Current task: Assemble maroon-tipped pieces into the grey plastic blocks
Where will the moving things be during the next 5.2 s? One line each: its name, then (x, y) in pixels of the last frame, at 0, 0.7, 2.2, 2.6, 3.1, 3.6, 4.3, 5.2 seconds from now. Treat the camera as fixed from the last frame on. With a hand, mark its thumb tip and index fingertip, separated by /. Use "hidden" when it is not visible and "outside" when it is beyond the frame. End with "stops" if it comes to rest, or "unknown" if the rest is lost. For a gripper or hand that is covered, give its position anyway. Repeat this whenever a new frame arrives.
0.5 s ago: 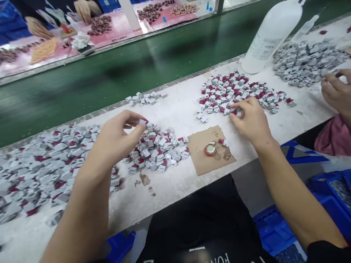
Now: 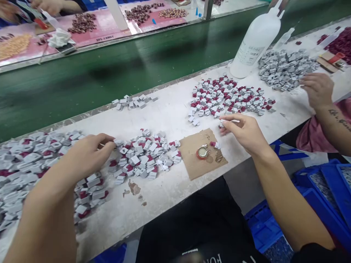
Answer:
grey plastic block: hidden (121, 103) (182, 178) (184, 178) (185, 159) (197, 154) (181, 182) hidden
maroon-tipped grey piece: (222, 123) (227, 128) (206, 154) (206, 153) (210, 155) (207, 156) (187, 183) hidden
left hand: (118, 140)/(113, 143) (128, 102)/(126, 102) (181, 181)/(187, 175) (184, 181)/(191, 175) (188, 163)/(189, 157) (205, 159)/(205, 154) (183, 184)/(186, 181) (92, 176)/(94, 165)
right hand: (219, 121)/(217, 120) (227, 130)/(225, 127) (213, 156)/(208, 155) (211, 156)/(207, 156) (211, 156)/(211, 154) (208, 157)/(208, 154) (194, 183)/(187, 184) unknown

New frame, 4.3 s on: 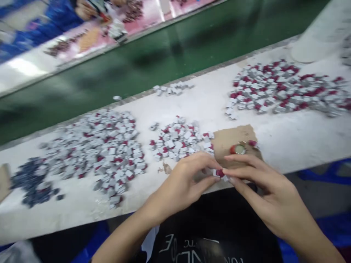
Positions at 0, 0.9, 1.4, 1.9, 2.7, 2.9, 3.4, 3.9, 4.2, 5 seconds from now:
grey plastic block: (117, 98) (117, 98) hidden hidden (270, 167) (262, 171) (248, 164) (235, 170) (225, 168) (229, 173)
maroon-tipped grey piece: hidden hidden hidden hidden (283, 113) (285, 133) (275, 138) (276, 140) (257, 152) (247, 152)
left hand: (217, 175)/(221, 173) (139, 148)/(140, 139) unknown

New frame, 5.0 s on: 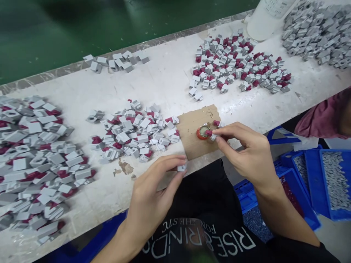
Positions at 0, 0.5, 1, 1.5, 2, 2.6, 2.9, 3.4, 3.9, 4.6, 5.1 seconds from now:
grey plastic block: (182, 167) (210, 137) (214, 134) (213, 131) (215, 130) (212, 144) (189, 166) (115, 178) hidden hidden hidden
maroon-tipped grey piece: (211, 135) (231, 131) (228, 134) (234, 127) (227, 131) (221, 145) (197, 168) (123, 176) hidden hidden hidden
small pile of assembled grey and maroon blocks: (134, 131) (134, 131) (134, 131) (134, 131) (134, 131) (134, 131) (134, 131) (134, 131) (133, 142) (116, 147) (111, 150)
left hand: (180, 169)/(186, 165) (220, 141)/(213, 135) (224, 139)/(218, 132) (221, 134)/(218, 129) (223, 134)/(220, 130) (223, 149)/(221, 144) (189, 168)/(192, 164) (114, 182)/(111, 173) (84, 200)/(23, 209) (88, 198)/(30, 202) (150, 170)/(118, 157)
right hand: (218, 137)/(210, 135) (232, 132)/(235, 127) (230, 135)/(233, 130) (236, 128)/(231, 124) (230, 132)/(228, 128) (225, 145)/(224, 143) (206, 171)/(201, 168) (137, 144)/(145, 113) (137, 140)/(148, 119) (97, 164)/(98, 145) (111, 130)/(115, 111)

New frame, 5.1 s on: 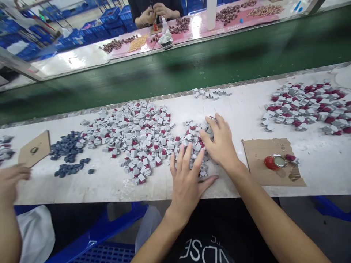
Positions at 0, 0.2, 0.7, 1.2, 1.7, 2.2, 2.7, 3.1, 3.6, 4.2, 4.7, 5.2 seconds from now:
small pile of assembled grey and maroon blocks: (195, 145) (186, 144) (172, 152) (166, 153) (185, 140) (174, 141) (166, 144) (163, 143) (172, 138) hidden hidden hidden
maroon-tipped grey piece: hidden hidden hidden hidden hidden hidden hidden hidden hidden (326, 126) (339, 142) (325, 138)
left hand: (213, 171)/(202, 150) (200, 167)/(192, 151) (177, 172)/(174, 159) (158, 174)/(161, 165) (186, 174)/(188, 157) (183, 162)/(187, 155) (175, 164)/(180, 162) (172, 164)/(177, 156) (178, 166)/(186, 153) (219, 133)/(212, 122) (220, 97)/(220, 99) (232, 130)/(227, 129)
right hand: (201, 131)/(203, 120) (192, 133)/(191, 126) (176, 141)/(180, 127) (163, 172)/(164, 149) (190, 162)/(196, 136) (217, 160)/(210, 143) (167, 122)/(168, 115) (159, 117)/(163, 114) (310, 192)/(297, 180) (323, 128)/(317, 121) (349, 155)/(334, 154) (329, 141)/(326, 141)

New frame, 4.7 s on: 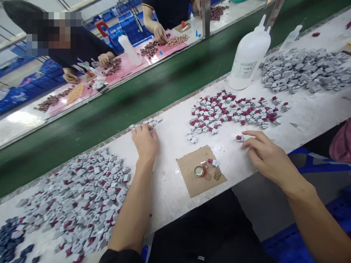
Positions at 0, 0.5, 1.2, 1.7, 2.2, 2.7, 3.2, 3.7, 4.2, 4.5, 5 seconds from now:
grey plastic block: hidden (164, 158) (169, 169) (169, 169) (172, 172) (176, 171) (177, 175) (176, 179) (182, 180) (191, 180) (193, 182)
maroon-tipped grey piece: (240, 138) (232, 138) (233, 147) (229, 149) (230, 155) (210, 172) (205, 176) (201, 177) (205, 177) (199, 181) (198, 185)
left hand: (152, 130)/(153, 130) (166, 159)/(166, 156) (170, 171)/(173, 168) (171, 170)/(173, 165) (173, 174)/(173, 169) (176, 175)/(177, 170) (179, 177)/(180, 171) (179, 180)/(179, 175) (189, 183)/(187, 177) (198, 182)/(198, 177) (201, 185)/(200, 179)
right hand: (248, 147)/(241, 149) (233, 140)/(234, 139) (235, 148)/(234, 145) (236, 149)/(232, 143) (235, 158)/(232, 158) (216, 175)/(211, 172) (210, 177)/(206, 175) (209, 178)/(201, 178) (210, 176)/(207, 177) (205, 181)/(202, 180) (203, 184)/(202, 184)

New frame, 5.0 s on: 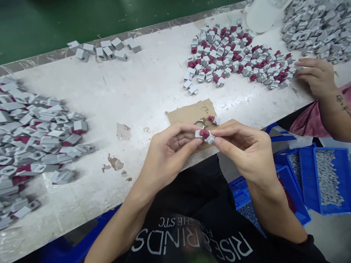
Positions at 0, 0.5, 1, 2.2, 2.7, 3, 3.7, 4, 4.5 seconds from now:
grey plastic block: (199, 134) (179, 140) (148, 130) stops
maroon-tipped grey piece: (208, 136) (187, 141) (154, 129) stops
grey plastic block: hidden hidden hidden (171, 121) (179, 122) (198, 121) (201, 129) (172, 117) (143, 124)
maroon-tipped grey piece: hidden hidden (217, 87) (205, 129) (213, 126) (221, 123) (210, 131) (181, 119) (149, 122)
left hand: (206, 140)/(206, 132) (181, 145)/(184, 141) (141, 115)/(137, 110) (176, 126)/(175, 119) (186, 127)/(184, 121) (206, 125)/(204, 120) (211, 133)/(213, 128) (176, 121)/(177, 117) (146, 118)/(145, 126)
right hand: (210, 137)/(211, 136) (205, 137)/(201, 131) (216, 92)/(214, 88) (211, 131)/(204, 130) (216, 127)/(214, 124) (222, 123)/(221, 121) (211, 132)/(210, 130) (196, 115)/(192, 113) (196, 96)/(194, 91)

